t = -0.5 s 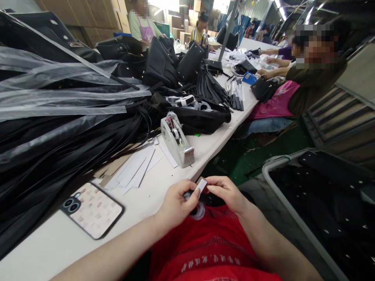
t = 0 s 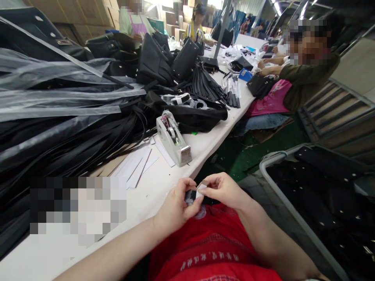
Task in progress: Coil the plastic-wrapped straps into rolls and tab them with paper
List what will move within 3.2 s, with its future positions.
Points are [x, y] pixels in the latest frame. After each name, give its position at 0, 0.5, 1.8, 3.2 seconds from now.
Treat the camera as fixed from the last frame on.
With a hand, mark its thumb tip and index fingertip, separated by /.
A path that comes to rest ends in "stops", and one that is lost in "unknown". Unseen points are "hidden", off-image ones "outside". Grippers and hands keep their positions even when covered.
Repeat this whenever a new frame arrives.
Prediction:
plastic-wrapped black strap: [196, 208] [197, 206] [192, 187] [194, 180]
white paper strip: [200, 191] [196, 196] [190, 187] [191, 183]
left hand: [200, 197]/[195, 189] [202, 206]/[200, 203] [194, 180]/[201, 178] [189, 177]/[195, 172]
right hand: [199, 191]/[197, 192] [199, 191]/[195, 194] [196, 150]/[191, 147] [191, 186]/[194, 195]

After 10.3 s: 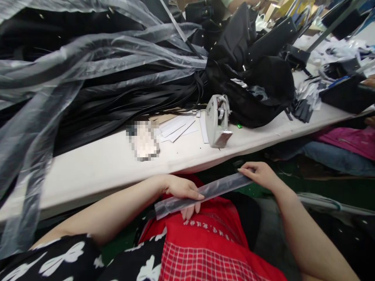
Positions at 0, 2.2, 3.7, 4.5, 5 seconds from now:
plastic-wrapped black strap: [214, 189] [226, 171] [224, 181] [242, 182] [220, 161]
left hand: [211, 199]/[201, 217] [230, 157]/[236, 169] [231, 166]/[231, 188] [232, 177]/[220, 184] [222, 140]/[231, 153]

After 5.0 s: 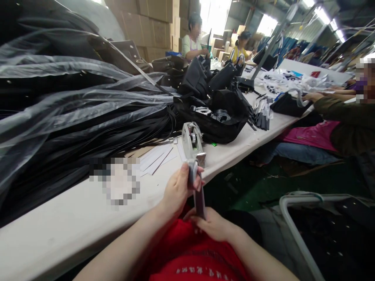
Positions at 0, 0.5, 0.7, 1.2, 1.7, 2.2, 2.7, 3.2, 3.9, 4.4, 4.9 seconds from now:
plastic-wrapped black strap: [196, 186] [207, 196] [201, 194] [208, 208] [203, 187] [204, 217] [193, 218] [183, 246] [179, 231] [178, 240] [181, 240]
white paper strip: hidden hidden hidden hidden hidden hidden hidden hidden hidden [143, 166] [160, 175]
white paper strip: hidden hidden hidden hidden hidden hidden hidden hidden hidden [150, 166] [166, 176]
left hand: [189, 166]/[204, 176] [211, 189]/[200, 209] [202, 169]/[204, 197] [203, 179]/[208, 177] [193, 175]/[199, 176] [204, 195]/[208, 191] [187, 194]/[194, 198] [184, 224]/[192, 231] [178, 218]/[188, 223] [178, 218]/[187, 222] [182, 216]/[190, 221]
right hand: [192, 215]/[185, 222] [216, 194]/[214, 195] [215, 187]/[207, 195] [207, 206]/[210, 202] [208, 189]/[203, 184] [198, 211]/[199, 207] [192, 220]/[197, 219] [173, 204]/[174, 201] [161, 165]/[159, 162] [154, 167]/[153, 168] [167, 180]/[168, 179]

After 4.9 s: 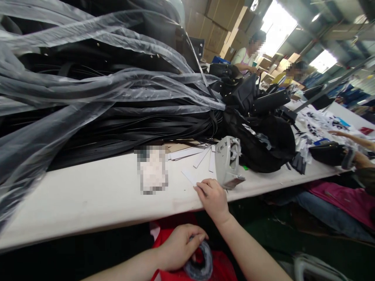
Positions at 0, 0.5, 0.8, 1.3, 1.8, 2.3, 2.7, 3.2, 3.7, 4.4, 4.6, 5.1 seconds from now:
plastic-wrapped black strap: [199, 261] [200, 256] [200, 253] [201, 253] [209, 258] [213, 264] [214, 265] [212, 265] [215, 265] outside outside [224, 278]
white paper strip: [191, 179] [193, 176] [195, 175] [196, 177] [265, 269] [226, 279] outside outside [219, 276] [225, 251] [231, 257] [226, 254]
left hand: [207, 235]/[210, 242] [207, 231]/[211, 239] [206, 230]/[210, 238] [209, 230]/[212, 237] [213, 235]/[215, 241] [219, 242]/[220, 244] [219, 242]/[219, 245] [217, 242]/[218, 244] [219, 244]/[222, 248] [230, 265]/[227, 276] [230, 268]/[229, 277] [226, 264]/[226, 266]
right hand: [197, 187]/[197, 186] [200, 187]/[198, 185] [203, 181]/[202, 183] [204, 183]/[203, 185] [261, 275]/[241, 242] [234, 276]/[229, 272] outside outside [219, 267]/[216, 270] [227, 242]/[221, 256] [225, 246]/[223, 257] [228, 254]/[223, 263]

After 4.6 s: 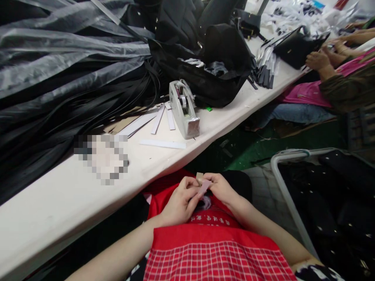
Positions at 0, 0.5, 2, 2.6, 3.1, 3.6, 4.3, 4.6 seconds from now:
plastic-wrapped black strap: [204, 201] [200, 201] [189, 184] [181, 166] [177, 155] [180, 142] [174, 149] [180, 149]
white paper strip: [204, 186] [201, 186] [193, 182] [188, 163] [179, 150] [176, 148] [171, 154] [182, 155]
left hand: [201, 193]/[204, 198] [200, 193]/[201, 193] [195, 184]/[199, 182] [187, 159]/[192, 156] [178, 148]/[182, 142] [175, 143]/[178, 139] [167, 148]/[170, 144] [179, 149]/[181, 146]
right hand: [199, 182]/[201, 189] [202, 185]/[201, 192] [203, 187]/[190, 180] [196, 179]/[190, 156] [185, 157]/[179, 147] [193, 144]/[185, 130] [193, 126]/[193, 132] [192, 151]/[188, 156]

